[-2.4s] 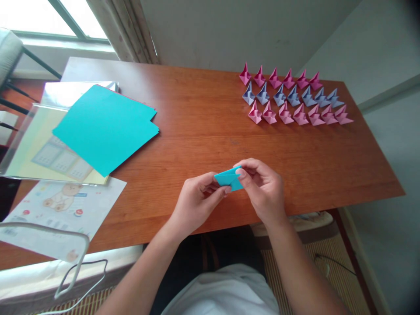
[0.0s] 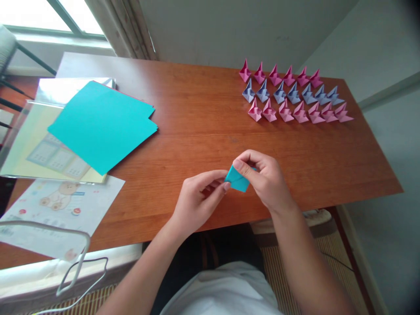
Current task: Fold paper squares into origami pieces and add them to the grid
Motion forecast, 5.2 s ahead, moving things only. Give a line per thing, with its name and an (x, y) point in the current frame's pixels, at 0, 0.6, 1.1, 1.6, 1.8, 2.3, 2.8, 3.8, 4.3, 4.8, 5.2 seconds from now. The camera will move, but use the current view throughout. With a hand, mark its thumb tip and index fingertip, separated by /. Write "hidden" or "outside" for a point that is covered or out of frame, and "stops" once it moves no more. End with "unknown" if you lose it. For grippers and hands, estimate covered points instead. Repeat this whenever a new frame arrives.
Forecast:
small folded teal origami paper: (239, 178) (221, 162) (222, 172) (218, 171) (223, 176) (224, 186) (225, 182) (217, 170) (217, 171) (217, 181) (217, 181)
left hand: (231, 186)/(232, 185) (215, 169)/(215, 169) (230, 185)/(226, 185) (228, 182)/(224, 182) (230, 186)/(227, 188) (222, 176)/(222, 185) (225, 176)/(222, 184) (209, 178)/(213, 169) (211, 186)/(218, 176) (211, 196)/(216, 192) (213, 189)/(216, 188)
right hand: (232, 162)/(236, 173) (228, 174)/(223, 172) (230, 172)/(227, 173) (233, 169)/(230, 174) (230, 169)/(226, 173) (224, 173)/(223, 179) (226, 166)/(225, 173) (220, 170)/(219, 169) (227, 173)/(215, 171) (223, 195)/(220, 190) (223, 189)/(221, 188)

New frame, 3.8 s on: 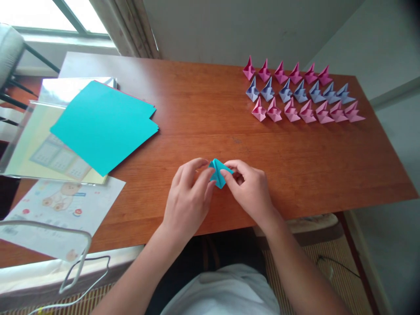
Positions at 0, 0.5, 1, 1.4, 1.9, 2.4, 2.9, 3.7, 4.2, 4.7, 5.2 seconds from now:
small folded teal origami paper: (219, 172) (219, 173) (219, 183) stops
left hand: (210, 181)/(214, 171) (212, 188)/(220, 179) (212, 199)/(217, 194) (214, 192)/(218, 191) (215, 186)/(216, 184) (212, 191)/(214, 187) (207, 191)/(211, 185) (205, 191)/(209, 185) (208, 188)/(207, 189) (207, 188)/(207, 189) (216, 188)/(219, 180)
right hand: (222, 172)/(221, 170) (229, 175)/(217, 173) (224, 198)/(222, 192) (224, 192)/(222, 190) (227, 182)/(223, 183) (230, 186)/(225, 188) (224, 189)/(217, 192) (225, 191)/(217, 192) (224, 189)/(216, 192) (220, 187)/(218, 191) (220, 184)/(218, 187)

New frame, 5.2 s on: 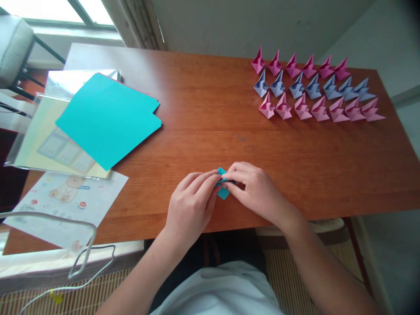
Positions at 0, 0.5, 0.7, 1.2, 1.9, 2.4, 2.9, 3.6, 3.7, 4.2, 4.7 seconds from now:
left hand: (219, 187)/(223, 179) (217, 187)/(223, 181) (218, 187)/(223, 180) (218, 185)/(221, 187) (216, 183)/(220, 187) (217, 181)/(220, 183) (217, 179)/(219, 179) (214, 179)/(219, 172) stops
right hand: (223, 182)/(221, 186) (224, 183)/(222, 183) (223, 183)/(221, 183) (229, 185)/(225, 183) (235, 182)/(236, 186) (233, 178)/(236, 184) (229, 175)/(226, 178) (225, 171)/(228, 179) stops

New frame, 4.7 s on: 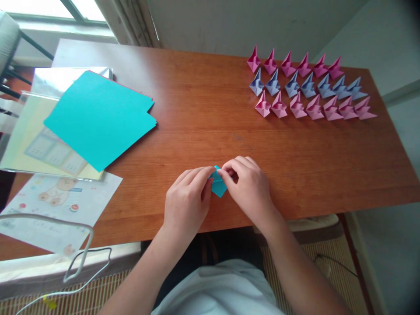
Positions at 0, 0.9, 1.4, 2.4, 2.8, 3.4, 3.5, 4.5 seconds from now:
left hand: (209, 178)/(214, 173) (209, 176)/(214, 171) (209, 176)/(214, 170) (235, 206)/(226, 178) (244, 213)/(226, 179) (245, 215)/(227, 179) (244, 215)/(227, 179) (204, 207)/(201, 180)
right hand: (220, 170)/(224, 177) (219, 167)/(222, 175) (220, 168)/(222, 170) (217, 163)/(215, 169) (217, 164)/(215, 169) (235, 180)/(226, 175) (237, 186)/(227, 176) (237, 180)/(228, 177)

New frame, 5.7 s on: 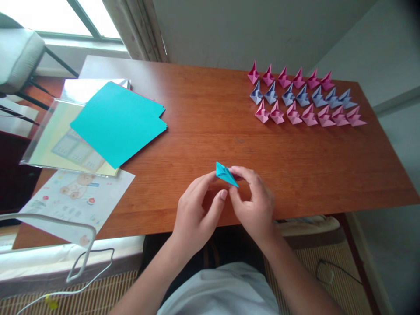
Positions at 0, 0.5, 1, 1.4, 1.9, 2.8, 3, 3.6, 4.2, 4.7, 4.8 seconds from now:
small folded teal origami paper: (226, 174) (218, 182) (222, 182) (221, 179) (223, 178) (223, 176) (223, 177) (222, 174) stops
left hand: (224, 192)/(224, 176) (215, 179)/(216, 182) (216, 178)/(220, 166) (210, 191)/(223, 177) (214, 191)/(225, 176) (217, 183)/(222, 179) (216, 183)/(219, 182) (216, 183)/(219, 182) (214, 171)/(218, 167) stops
right hand: (236, 183)/(230, 171) (233, 193)/(224, 182) (232, 176)/(227, 178) (231, 174)/(227, 174) (239, 178)/(228, 174) (234, 184)/(228, 183) (233, 184)/(228, 185) (232, 180)/(226, 183) (226, 171)/(227, 175) (224, 168)/(223, 169) (223, 167)/(223, 169)

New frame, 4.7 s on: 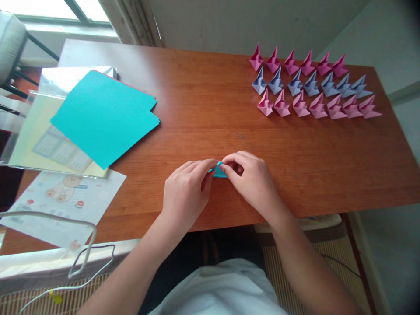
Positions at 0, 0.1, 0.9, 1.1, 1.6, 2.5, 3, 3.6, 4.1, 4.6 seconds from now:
left hand: (211, 170)/(217, 165) (210, 170)/(217, 165) (206, 169)/(203, 177) (206, 169)/(200, 178) (204, 171)/(202, 178) (207, 178)/(209, 180) (206, 178)/(207, 179) (214, 175)/(216, 178) (214, 169)/(212, 173) (213, 170)/(213, 168)
right hand: (223, 166)/(222, 168) (222, 165)/(222, 168) (221, 165)/(222, 169) (221, 165)/(223, 169) (222, 165)/(222, 169) (222, 178)/(218, 182) (220, 176)/(219, 180) (231, 177)/(227, 181) (229, 171)/(234, 178) (227, 168)/(233, 175)

